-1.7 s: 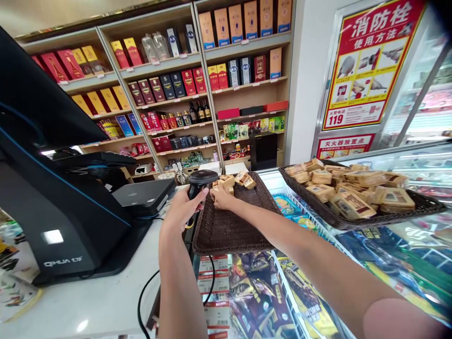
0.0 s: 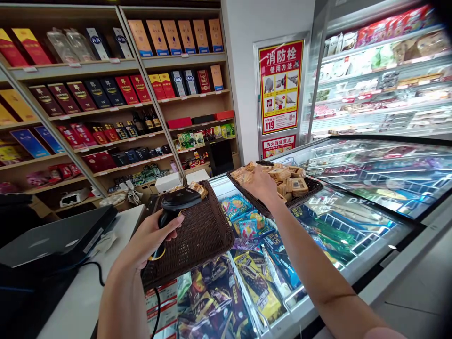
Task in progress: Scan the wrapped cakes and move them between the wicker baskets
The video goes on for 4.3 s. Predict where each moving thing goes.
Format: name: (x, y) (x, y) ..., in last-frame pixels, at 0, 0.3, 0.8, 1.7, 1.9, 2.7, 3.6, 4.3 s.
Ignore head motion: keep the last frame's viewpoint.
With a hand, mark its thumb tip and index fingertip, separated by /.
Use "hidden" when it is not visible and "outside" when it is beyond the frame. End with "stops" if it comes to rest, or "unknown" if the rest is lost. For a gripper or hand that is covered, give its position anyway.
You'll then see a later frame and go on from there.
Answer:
black handheld barcode scanner: (177, 208) (174, 207) (135, 220) (153, 210) (167, 208) (182, 206) (162, 207) (150, 209)
wrapped tan cake: (191, 196) (191, 196) (191, 196) (202, 202) (218, 192) (221, 191) (244, 181) (235, 177)
left hand: (186, 217)/(179, 224) (186, 219)/(177, 223) (149, 220)/(143, 228) (164, 215)/(159, 221) (177, 214)/(173, 220) (192, 215)/(184, 224) (172, 216)/(166, 224) (161, 217)/(156, 225)
right hand: (241, 184)/(252, 172) (258, 175)/(260, 164) (203, 212)/(200, 205) (205, 214)/(205, 198) (222, 203)/(222, 189) (227, 198)/(226, 186) (249, 186)/(250, 177) (235, 194)/(235, 183)

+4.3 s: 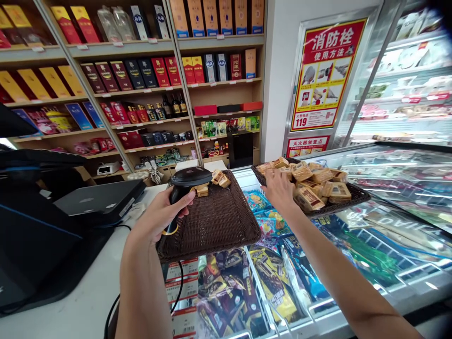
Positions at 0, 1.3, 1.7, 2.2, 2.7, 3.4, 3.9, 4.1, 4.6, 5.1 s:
black handheld barcode scanner: (187, 185) (212, 189) (216, 188) (210, 186) (209, 186) (186, 185) (183, 186) (186, 183) (211, 185) (207, 185)
wrapped tan cake: hidden (249, 185) (255, 182) (304, 165) (344, 181) stops
wrapped tan cake: (222, 180) (222, 180) (222, 180) (222, 180) (222, 180) (222, 180) (219, 181) (220, 179) (243, 175) (253, 169)
left hand: (198, 194)/(189, 201) (220, 198)/(214, 202) (225, 198)/(213, 208) (219, 196)/(210, 203) (220, 195)/(209, 204) (198, 191)/(190, 198) (194, 191)/(188, 199) (197, 189)/(192, 198) (223, 194)/(213, 202) (218, 193)/(211, 200)
right hand: (262, 186)/(263, 174) (261, 185)/(248, 171) (263, 181)/(252, 168) (300, 164)/(321, 149) (346, 189)/(348, 173) (239, 183)/(239, 175) (218, 187)/(222, 177) (221, 186)/(225, 172) (245, 184)/(245, 170) (254, 174)/(257, 165)

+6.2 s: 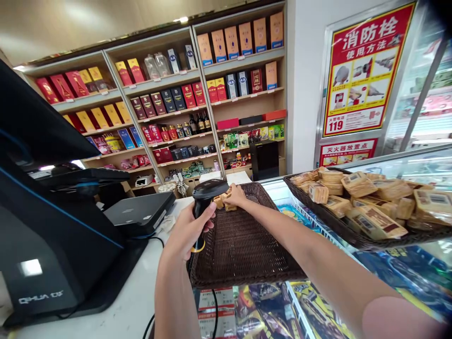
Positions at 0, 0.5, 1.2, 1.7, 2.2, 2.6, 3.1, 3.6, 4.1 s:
black handheld barcode scanner: (206, 197) (238, 201) (250, 202) (247, 200) (246, 199) (221, 201) (207, 200) (237, 196) (254, 196)
wrapped tan cake: (227, 195) (332, 206) (403, 190) (373, 149) hidden hidden hidden hidden hidden
wrapped tan cake: hidden hidden hidden (238, 183) (238, 183) (238, 183) (230, 193) (286, 191) (303, 188)
left hand: (219, 203)/(213, 211) (248, 210)/(240, 216) (264, 216)/(251, 226) (256, 212)/(248, 221) (258, 211)/(248, 221) (235, 208)/(225, 214) (220, 206)/(214, 212) (250, 206)/(241, 213) (269, 208)/(256, 217)
right hand: (223, 201)/(229, 188) (301, 211)/(284, 183) (311, 211)/(288, 180) (342, 160)/(356, 148) (337, 146)/(341, 141) (275, 172)/(277, 170) (224, 209)/(229, 197) (283, 202)/(282, 184) (296, 201)/(295, 187)

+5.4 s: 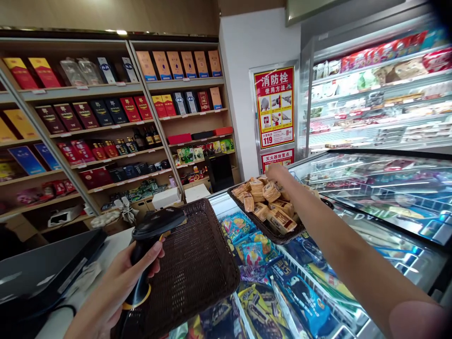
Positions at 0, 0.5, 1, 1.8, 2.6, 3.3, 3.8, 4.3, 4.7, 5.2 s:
black handheld barcode scanner: (154, 234) (127, 243) (135, 241) (174, 238) (174, 235) (124, 243) (106, 251) (125, 244) (154, 242) (172, 238)
wrapped tan cake: hidden (177, 223) (186, 229) (221, 207) (259, 177) (270, 182) stops
wrapped tan cake: hidden (156, 234) (156, 234) (156, 234) (156, 234) (156, 234) (158, 232) (181, 226) (205, 224) (216, 224)
left hand: (165, 243)/(162, 252) (143, 245)/(138, 257) (151, 245)/(147, 255) (185, 252)/(179, 263) (185, 251)/(179, 260) (141, 251)/(133, 259) (120, 254)/(119, 267) (138, 252)/(137, 260) (167, 255)/(164, 260) (184, 253)/(176, 265)
right hand: (267, 173)/(270, 171) (184, 226)/(183, 217) (185, 232)/(188, 228) (225, 206)/(227, 202) (264, 180)/(264, 172) (240, 186)/(235, 179) (163, 249)/(157, 236) (198, 232)/(196, 218) (222, 227)/(220, 216) (225, 231)/(224, 219)

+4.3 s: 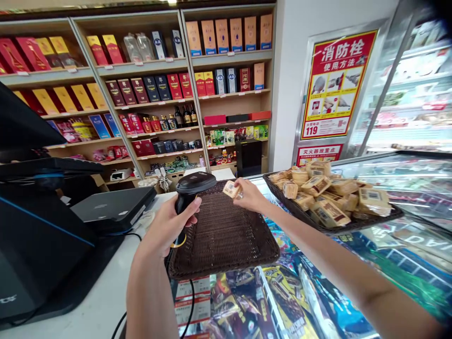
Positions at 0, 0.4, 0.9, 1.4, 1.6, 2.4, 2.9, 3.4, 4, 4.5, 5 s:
black handheld barcode scanner: (192, 190) (217, 193) (231, 194) (232, 194) (234, 193) (205, 189) (196, 188) (257, 203) (234, 234) (239, 243) (236, 248)
wrapped tan cake: (232, 189) (276, 183) (290, 185) (348, 164) (358, 165) hidden hidden hidden hidden hidden hidden
left hand: (204, 198)/(197, 206) (232, 204)/(221, 211) (244, 207)/(231, 217) (247, 208)/(235, 215) (249, 211)/(236, 215) (219, 199)/(206, 205) (213, 197)/(202, 203) (271, 216)/(257, 218) (248, 236)/(244, 232) (249, 242)/(246, 243) (252, 246)/(243, 254)
right hand: (236, 201)/(235, 189) (266, 200)/(266, 189) (270, 204)/(272, 191) (322, 174)/(326, 162) (338, 173)/(343, 161) (307, 175)/(308, 168) (230, 261)/(236, 256) (257, 269)/(251, 252) (290, 223)/(287, 210) (310, 222)/(306, 213) (317, 225)/(312, 219)

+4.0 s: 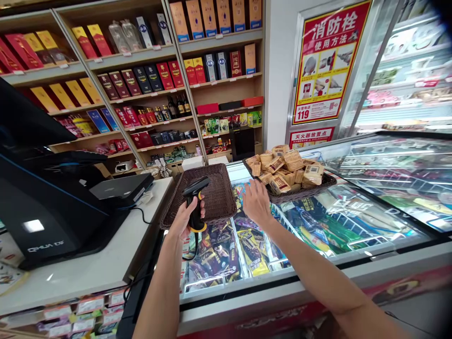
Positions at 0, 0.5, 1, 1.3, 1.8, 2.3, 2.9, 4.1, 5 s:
black handheld barcode scanner: (195, 198) (201, 205) (200, 209) (202, 207) (193, 203) (198, 203) (202, 203) (182, 200) (189, 199)
wrapped tan cake: (256, 169) (256, 169) (256, 169) (256, 169) (257, 172) (243, 186) (237, 189) (199, 208) (204, 208)
left hand: (201, 198)/(204, 198) (204, 202)/(208, 206) (209, 206)/(207, 213) (210, 207)/(208, 213) (199, 202)/(202, 205) (202, 207)/(205, 210) (200, 204)/(209, 210) (179, 198)/(192, 202) (186, 198)/(195, 206)
right hand: (244, 193)/(245, 186) (265, 194)/(264, 188) (269, 195)/(269, 192) (270, 193)/(269, 193) (258, 179)/(255, 170) (245, 192)/(248, 181) (242, 197)/(243, 184) (204, 206)/(208, 186) (259, 170)/(260, 162)

